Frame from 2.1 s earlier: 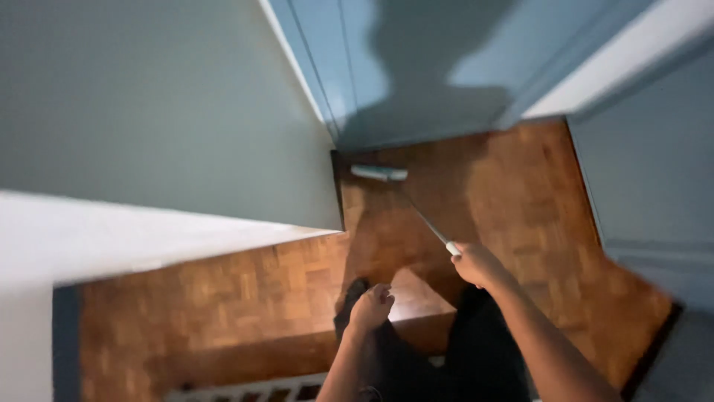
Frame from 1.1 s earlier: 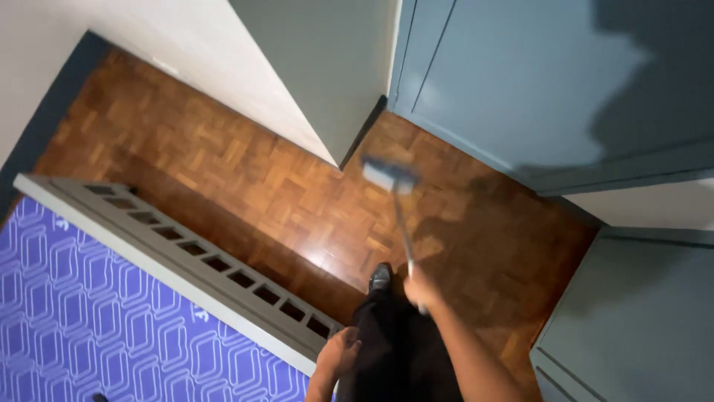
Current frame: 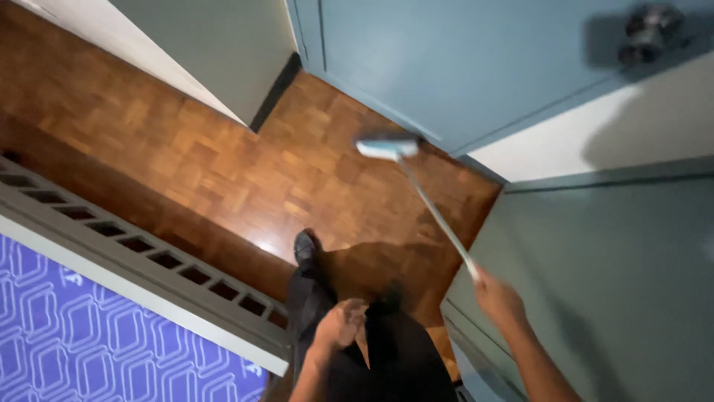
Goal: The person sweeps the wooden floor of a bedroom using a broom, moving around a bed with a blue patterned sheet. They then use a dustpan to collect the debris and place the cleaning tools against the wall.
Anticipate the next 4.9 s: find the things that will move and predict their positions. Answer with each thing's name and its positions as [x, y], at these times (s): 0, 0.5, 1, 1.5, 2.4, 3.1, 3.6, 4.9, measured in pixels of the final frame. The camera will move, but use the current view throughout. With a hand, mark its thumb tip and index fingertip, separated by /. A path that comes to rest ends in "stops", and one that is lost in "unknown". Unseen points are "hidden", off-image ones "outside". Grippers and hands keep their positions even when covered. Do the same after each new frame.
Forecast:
white and teal broom: [427, 202] [460, 255] [449, 227] [512, 240] [431, 241] [384, 255] [364, 289] [158, 256]
left hand: [358, 320]/[357, 305] [342, 355]/[340, 338] [356, 363]/[354, 347] [428, 328]/[427, 317] [315, 311]/[314, 302] [264, 314]/[265, 312] [302, 354]/[303, 345] [244, 393]/[244, 384]
right hand: [477, 285]/[475, 265] [494, 324]/[493, 314] [468, 292]/[466, 286] [521, 309]/[518, 304] [397, 286]/[396, 289] [421, 344]/[419, 340] [345, 336]/[342, 342] [222, 308]/[222, 300]

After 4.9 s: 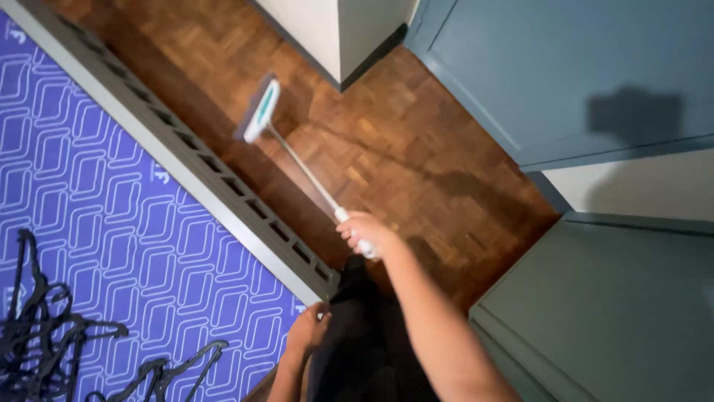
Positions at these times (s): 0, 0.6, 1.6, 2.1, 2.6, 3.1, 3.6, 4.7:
white and teal broom: [301, 168] [512, 232] [416, 48] [311, 113] [341, 139] [309, 141] [212, 57] outside
left hand: [328, 318]/[326, 311] [364, 274]/[359, 267] [325, 161]/[324, 154] [315, 165]/[315, 161] [342, 186]/[334, 185] [388, 203]/[378, 206] [368, 184]/[356, 188] [281, 175]/[279, 179]
right hand: [345, 233]/[343, 226] [532, 261]/[539, 267] [426, 95]/[426, 101] [375, 140]/[371, 138] [406, 92]/[404, 83] [313, 73]/[319, 68] [232, 16]/[234, 11] outside

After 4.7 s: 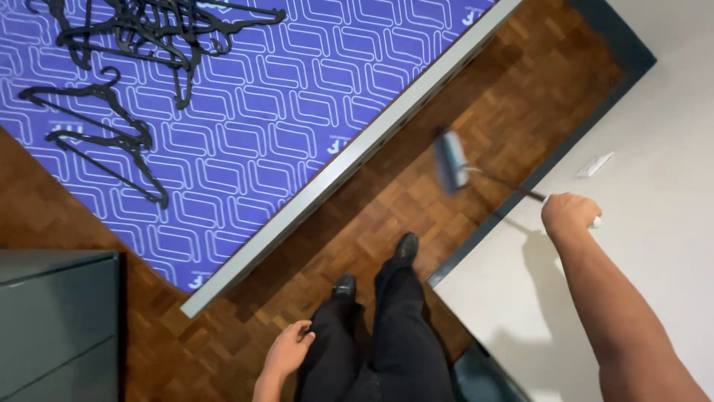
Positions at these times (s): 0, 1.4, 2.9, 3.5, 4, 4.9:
white and teal broom: [500, 182] [594, 60] outside [476, 214] [511, 201] [601, 115]
left hand: [311, 337]/[309, 325] [382, 230]/[377, 222] [646, 20]/[634, 19] [610, 67]/[603, 76] [560, 137]/[554, 145] [669, 26]/[658, 40]
right hand: [557, 208]/[560, 218] [613, 99]/[617, 107] outside [433, 230]/[420, 226] [483, 181]/[474, 178] [581, 69]/[567, 73]

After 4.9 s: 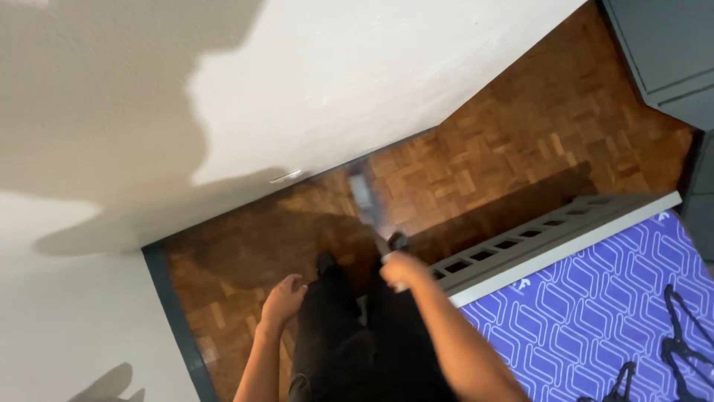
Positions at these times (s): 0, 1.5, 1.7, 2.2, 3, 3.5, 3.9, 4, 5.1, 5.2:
white and teal broom: [376, 229] [296, 277] [368, 285] [228, 337] [175, 360] [167, 391] [211, 362] [159, 358] [471, 231] [498, 220]
left hand: [305, 286]/[301, 277] [210, 289]/[216, 264] [199, 304]/[206, 279] [158, 378]/[157, 352] outside outside/[102, 390] [110, 392]/[112, 373] [129, 380]/[132, 360] [380, 211]/[384, 199] [414, 197]/[417, 186]
right hand: [395, 276]/[399, 277] [330, 333]/[338, 329] [383, 355]/[397, 338] [249, 392]/[250, 390] outside outside outside outside [435, 274]/[431, 275] [466, 263]/[461, 264]

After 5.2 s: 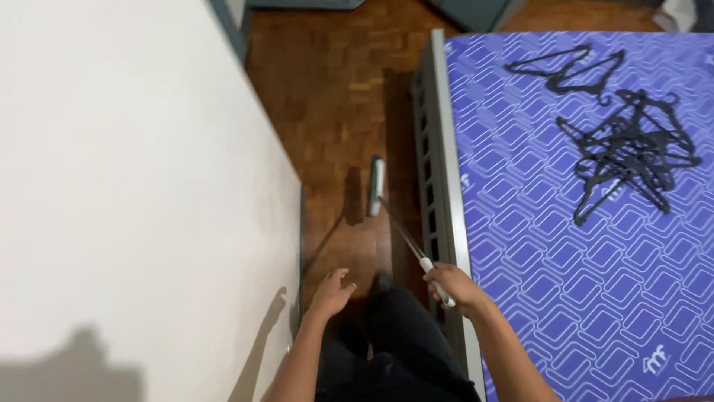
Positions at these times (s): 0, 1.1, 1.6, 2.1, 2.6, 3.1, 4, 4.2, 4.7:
white and teal broom: [402, 230] outside outside outside outside outside outside outside outside
left hand: [354, 286]/[345, 273] outside outside outside outside outside outside outside outside
right hand: [428, 277]/[427, 278] outside outside outside outside outside outside outside outside

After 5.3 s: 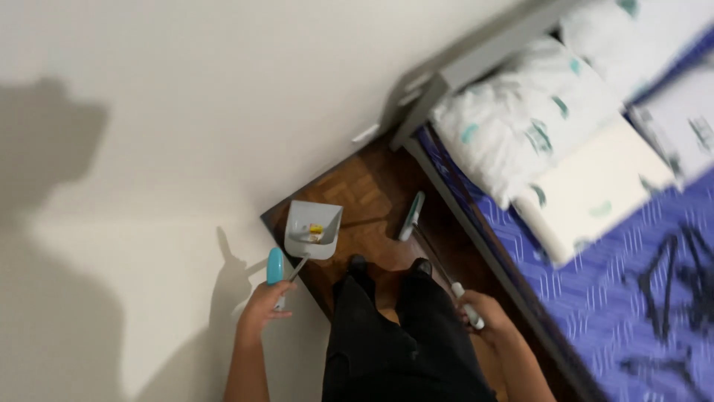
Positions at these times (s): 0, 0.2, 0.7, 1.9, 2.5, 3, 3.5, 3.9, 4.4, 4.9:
white and teal broom: [435, 258] [456, 277] outside outside outside outside outside outside outside outside
long-handled gray dustpan with teal grip: [307, 239] [336, 234] [489, 316] outside outside outside outside outside outside outside
left hand: [290, 285]/[292, 289] [326, 285]/[322, 288] [436, 345]/[427, 344] outside outside outside outside outside outside outside
right hand: [466, 298]/[460, 303] [489, 325]/[483, 328] outside outside outside outside outside outside outside outside

